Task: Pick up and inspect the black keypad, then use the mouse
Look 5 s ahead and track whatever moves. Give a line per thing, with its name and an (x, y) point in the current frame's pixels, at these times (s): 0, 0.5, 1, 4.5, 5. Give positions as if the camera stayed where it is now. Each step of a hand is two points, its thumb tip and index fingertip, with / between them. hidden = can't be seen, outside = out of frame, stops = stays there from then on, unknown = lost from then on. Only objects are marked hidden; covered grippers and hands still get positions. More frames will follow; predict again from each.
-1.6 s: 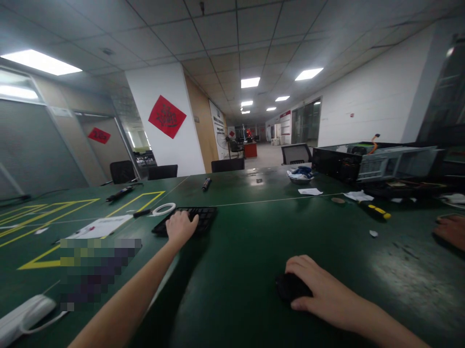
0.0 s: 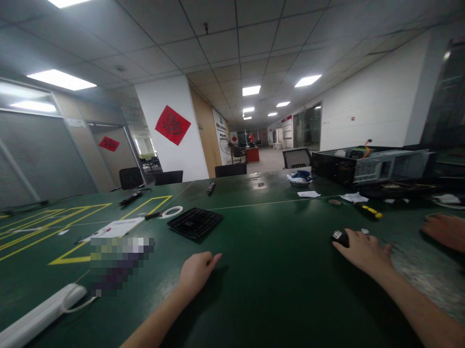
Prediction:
black keypad: (195, 223) (198, 224) (198, 221) (300, 276) (300, 276)
left hand: (219, 253)/(209, 267) (189, 217)/(187, 219) (197, 226)/(193, 225) (268, 273)/(273, 267) (272, 275)/(269, 262)

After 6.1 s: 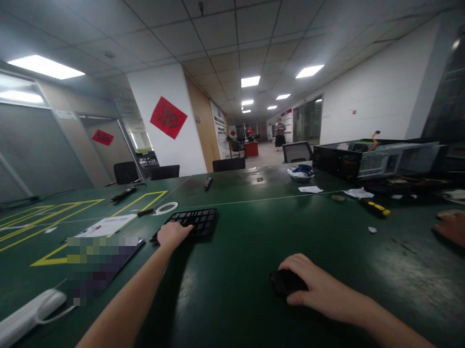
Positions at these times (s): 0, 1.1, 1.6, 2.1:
black mouse: (288, 282) (343, 239) stops
left hand: (192, 224)/(178, 230) (223, 264)/(221, 261) (216, 260)/(211, 270) (174, 221)/(173, 222)
right hand: (292, 304)/(282, 279) (350, 230)/(359, 224) (345, 234)/(353, 228) (342, 236)/(350, 230)

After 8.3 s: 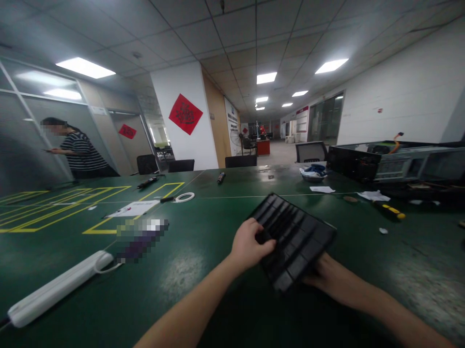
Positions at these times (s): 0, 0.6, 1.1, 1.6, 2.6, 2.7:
black keypad: (291, 240) (209, 212) stops
black mouse: hidden (299, 266) (353, 236) stops
left hand: (270, 241)/(263, 235) (213, 210)/(203, 214) (224, 258)/(228, 260) (220, 254)/(214, 262) (209, 217)/(203, 218) (209, 217)/(204, 218)

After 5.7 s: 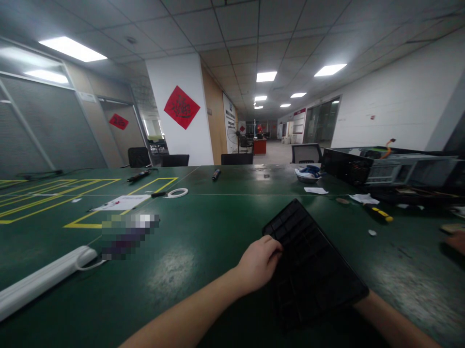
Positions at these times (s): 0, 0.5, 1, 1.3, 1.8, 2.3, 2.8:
black keypad: (312, 265) (314, 265) (287, 240) (206, 210) (197, 213) stops
black mouse: hidden hidden hidden (296, 259) (305, 248) (337, 241) (334, 240)
left hand: (278, 256)/(284, 256) (279, 252)/(276, 247) (265, 241)/(258, 234) (210, 213)/(200, 216) (210, 224)/(209, 222) (216, 262)/(215, 262) (211, 258)/(201, 272)

